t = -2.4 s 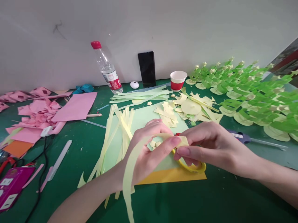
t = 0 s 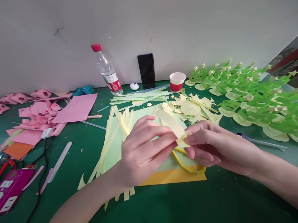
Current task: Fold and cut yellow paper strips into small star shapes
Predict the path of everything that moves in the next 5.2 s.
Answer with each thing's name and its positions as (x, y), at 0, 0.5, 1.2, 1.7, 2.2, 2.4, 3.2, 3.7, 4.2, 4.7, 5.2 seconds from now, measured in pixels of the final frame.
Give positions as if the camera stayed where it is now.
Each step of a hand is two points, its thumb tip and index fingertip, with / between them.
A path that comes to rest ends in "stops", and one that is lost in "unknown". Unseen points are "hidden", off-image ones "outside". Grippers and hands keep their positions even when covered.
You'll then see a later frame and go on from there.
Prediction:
pale yellow paper strip: (177, 129) (176, 127) (180, 128) (181, 129) (181, 130) (185, 132) (173, 127) (170, 130) (171, 132) (172, 128) (166, 126)
left hand: (171, 140)/(183, 149) (173, 137)/(177, 143) (177, 140)/(178, 159) (174, 143)/(175, 160) (172, 136)/(166, 162) (172, 137)/(166, 161) (177, 134)/(170, 132) (172, 129)/(172, 132) (172, 131)/(173, 135) (176, 131)/(176, 137) (171, 133)/(171, 134)
right hand: (183, 146)/(194, 162) (183, 142)/(182, 146) (176, 143)/(184, 142) (174, 149)/(185, 146) (183, 135)/(177, 151) (181, 136)/(175, 148) (179, 132)/(179, 140) (177, 137)/(175, 138) (176, 137)/(173, 144) (173, 139)/(182, 156) (174, 137)/(179, 156)

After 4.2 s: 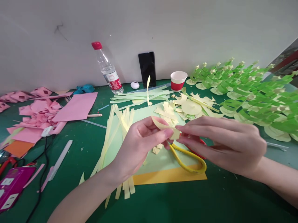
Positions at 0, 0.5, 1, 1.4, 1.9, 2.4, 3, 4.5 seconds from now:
pale yellow paper strip: (172, 131) (173, 127) (168, 125) (168, 125) (186, 128) (190, 130) (186, 126) (188, 140)
left hand: (174, 130)/(174, 134) (177, 130)/(177, 136) (173, 132)/(173, 133) (173, 132)/(173, 132) (173, 137)/(185, 144) (173, 134)/(179, 134) (180, 137)/(177, 153) (177, 129)/(172, 158)
right hand: (178, 136)/(175, 143) (175, 139)/(183, 155) (176, 136)/(181, 155) (177, 137)/(177, 153) (179, 143)/(191, 165) (177, 138)/(176, 147) (176, 141)/(179, 146) (182, 135)/(178, 147)

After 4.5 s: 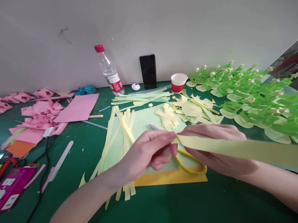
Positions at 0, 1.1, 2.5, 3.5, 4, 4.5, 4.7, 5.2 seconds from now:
pale yellow paper strip: (189, 141) (171, 128) (187, 124) (187, 132) (171, 145) (166, 131) (166, 133) (168, 135)
left hand: (177, 131)/(173, 159) (174, 134)/(175, 141) (179, 139)/(177, 142) (172, 135)/(172, 162) (170, 127)/(165, 154) (176, 136)/(182, 145) (175, 133)/(179, 138) (176, 136)/(182, 139)
right hand: (183, 136)/(179, 148) (175, 145)/(184, 159) (180, 135)/(186, 142) (180, 137)/(175, 149) (181, 136)/(179, 148) (176, 143)/(183, 145) (178, 137)/(183, 139) (183, 142)/(183, 143)

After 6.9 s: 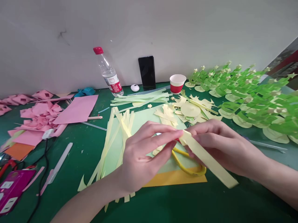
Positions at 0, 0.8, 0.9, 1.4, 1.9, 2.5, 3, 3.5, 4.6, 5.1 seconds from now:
pale yellow paper strip: (191, 142) (185, 132) (185, 133) (183, 136) (179, 146) (171, 132) (169, 133) (189, 150) (184, 129) (180, 132)
left hand: (171, 143)/(193, 140) (176, 141)/(178, 140) (178, 142)/(179, 137) (176, 142)/(174, 165) (174, 134)/(169, 160) (176, 140)/(179, 149) (173, 138)/(183, 143) (173, 143)/(191, 147) (179, 137)/(178, 141) (175, 140)/(175, 158)
right hand: (183, 140)/(197, 160) (178, 146)/(182, 151) (177, 144)/(186, 153) (178, 140)/(178, 145) (185, 141)/(179, 149) (179, 142)/(183, 149) (174, 143)/(179, 153) (182, 144)/(195, 163) (175, 143)/(192, 146) (175, 142)/(179, 147)

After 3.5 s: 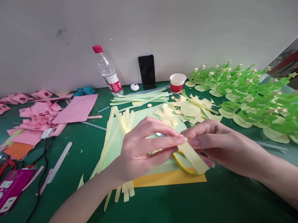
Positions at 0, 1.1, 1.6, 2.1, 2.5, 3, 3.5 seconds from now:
pale yellow paper strip: (189, 151) (184, 129) (179, 132) (179, 141) (184, 139) (179, 133) (178, 136)
left hand: (173, 143)/(191, 147) (179, 137)/(178, 141) (175, 140)/(174, 158) (176, 137)/(178, 167) (173, 135)/(181, 141) (176, 139)/(179, 146) (174, 137)/(179, 145)
right hand: (182, 144)/(196, 163) (175, 143)/(192, 146) (175, 142)/(179, 147) (200, 151)/(169, 147) (187, 142)/(182, 154) (175, 150)/(184, 150) (179, 135)/(178, 143)

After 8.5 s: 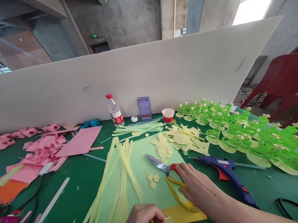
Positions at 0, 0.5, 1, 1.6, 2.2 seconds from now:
scissors with yellow and red handles: (169, 170) (170, 170) (174, 158) (183, 158) (178, 162)
right hand: (182, 185)/(173, 174) (188, 187)/(171, 167) (176, 174)/(169, 160) (193, 171)/(175, 147) (196, 173)/(174, 145)

